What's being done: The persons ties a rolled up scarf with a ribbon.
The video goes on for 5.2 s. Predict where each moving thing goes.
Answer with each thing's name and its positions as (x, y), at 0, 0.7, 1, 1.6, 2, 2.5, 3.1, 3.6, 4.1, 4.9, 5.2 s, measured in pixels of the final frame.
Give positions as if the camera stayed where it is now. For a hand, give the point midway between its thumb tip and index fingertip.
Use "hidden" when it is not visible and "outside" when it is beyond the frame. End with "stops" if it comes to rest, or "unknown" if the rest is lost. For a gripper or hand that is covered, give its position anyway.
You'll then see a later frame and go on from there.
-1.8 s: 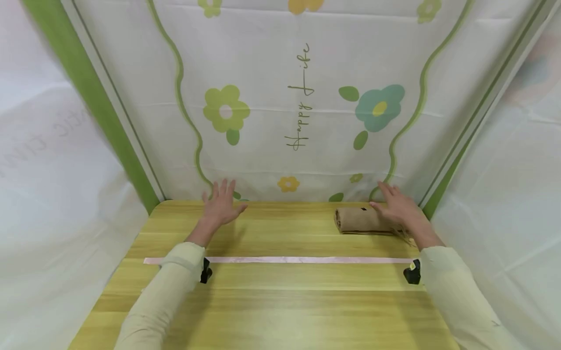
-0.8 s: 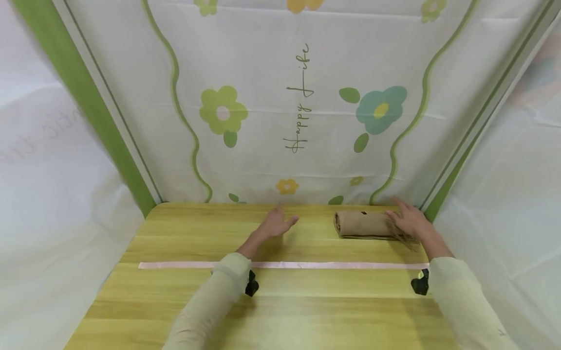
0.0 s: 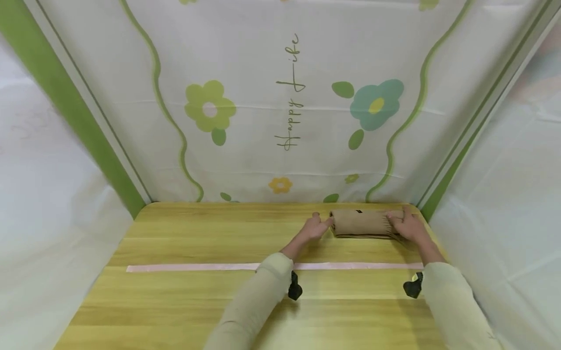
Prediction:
rolled beige fringed scarf: (362, 223) (367, 224) (368, 224) (373, 224) (373, 223) (369, 223) (374, 218) (372, 211) (367, 211) (356, 209) (350, 211)
left hand: (325, 216) (342, 226) (345, 225) (350, 224) (351, 227) (354, 218) (361, 211) (358, 197) (355, 193) (360, 190) (358, 185)
right hand: (400, 211) (397, 215) (398, 215) (402, 217) (401, 210) (376, 207) (372, 220) (371, 206) (365, 202) (357, 200) (352, 197)

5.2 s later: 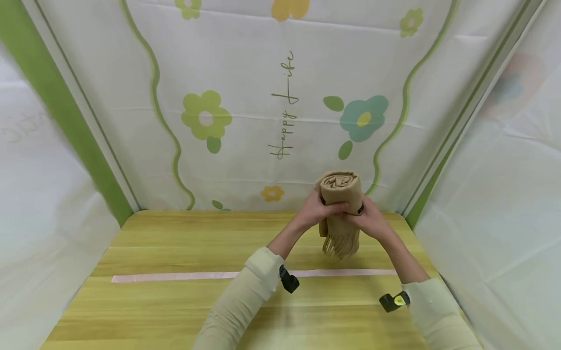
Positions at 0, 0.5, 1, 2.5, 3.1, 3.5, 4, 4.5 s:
rolled beige fringed scarf: (341, 216) (333, 211) (324, 216) (307, 222) (299, 225) (295, 228) (291, 236) (286, 242)
left hand: (348, 192) (338, 188) (327, 187) (310, 187) (299, 186) (294, 189) (290, 196) (286, 204)
right hand: (342, 203) (334, 202) (321, 219) (305, 243) (297, 244) (294, 247) (289, 252) (283, 259)

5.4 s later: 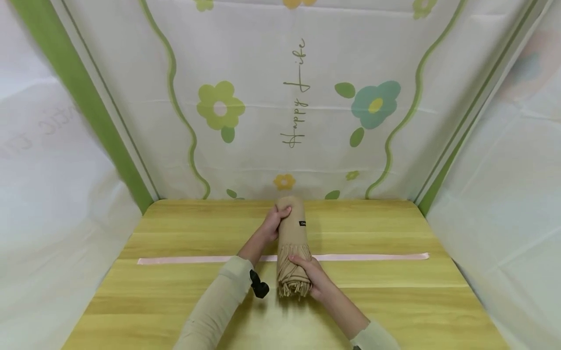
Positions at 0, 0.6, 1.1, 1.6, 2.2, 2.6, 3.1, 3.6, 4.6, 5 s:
left hand: (290, 207) (290, 214) (289, 214) (290, 214) (291, 217) (287, 218) (288, 219) (288, 219) (278, 226) (267, 248)
right hand: (290, 258) (290, 263) (290, 260) (291, 256) (289, 263) (290, 267) (294, 271) (296, 271) (324, 271) (323, 252)

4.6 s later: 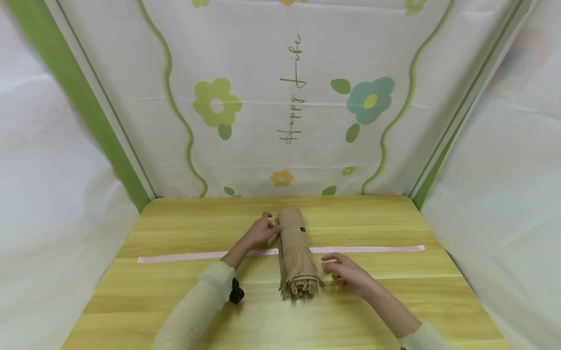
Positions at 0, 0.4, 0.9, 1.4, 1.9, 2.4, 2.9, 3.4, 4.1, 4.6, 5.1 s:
pink satin ribbon: (273, 252) (273, 252) (273, 252) (273, 249) (273, 250) (275, 247) (279, 241) (285, 240) (284, 238) (289, 237) (291, 235)
left hand: (276, 222) (266, 244) (265, 253) (271, 250) (267, 252) (271, 246) (279, 242) (287, 240) (284, 237) (288, 236) (291, 237)
right hand: (322, 264) (321, 246) (317, 251) (315, 251) (316, 251) (308, 245) (304, 244) (300, 243) (303, 241) (300, 237) (298, 235)

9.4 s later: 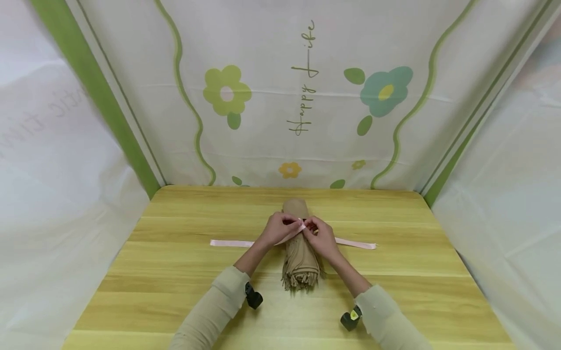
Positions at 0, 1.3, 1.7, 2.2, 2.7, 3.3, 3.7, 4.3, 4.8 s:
left hand: (303, 225) (300, 223) (299, 229) (294, 220) (284, 214) (272, 213) (267, 215) (260, 221) (271, 220)
right hand: (302, 229) (308, 224) (310, 222) (314, 220) (325, 215) (340, 214) (356, 215) stops

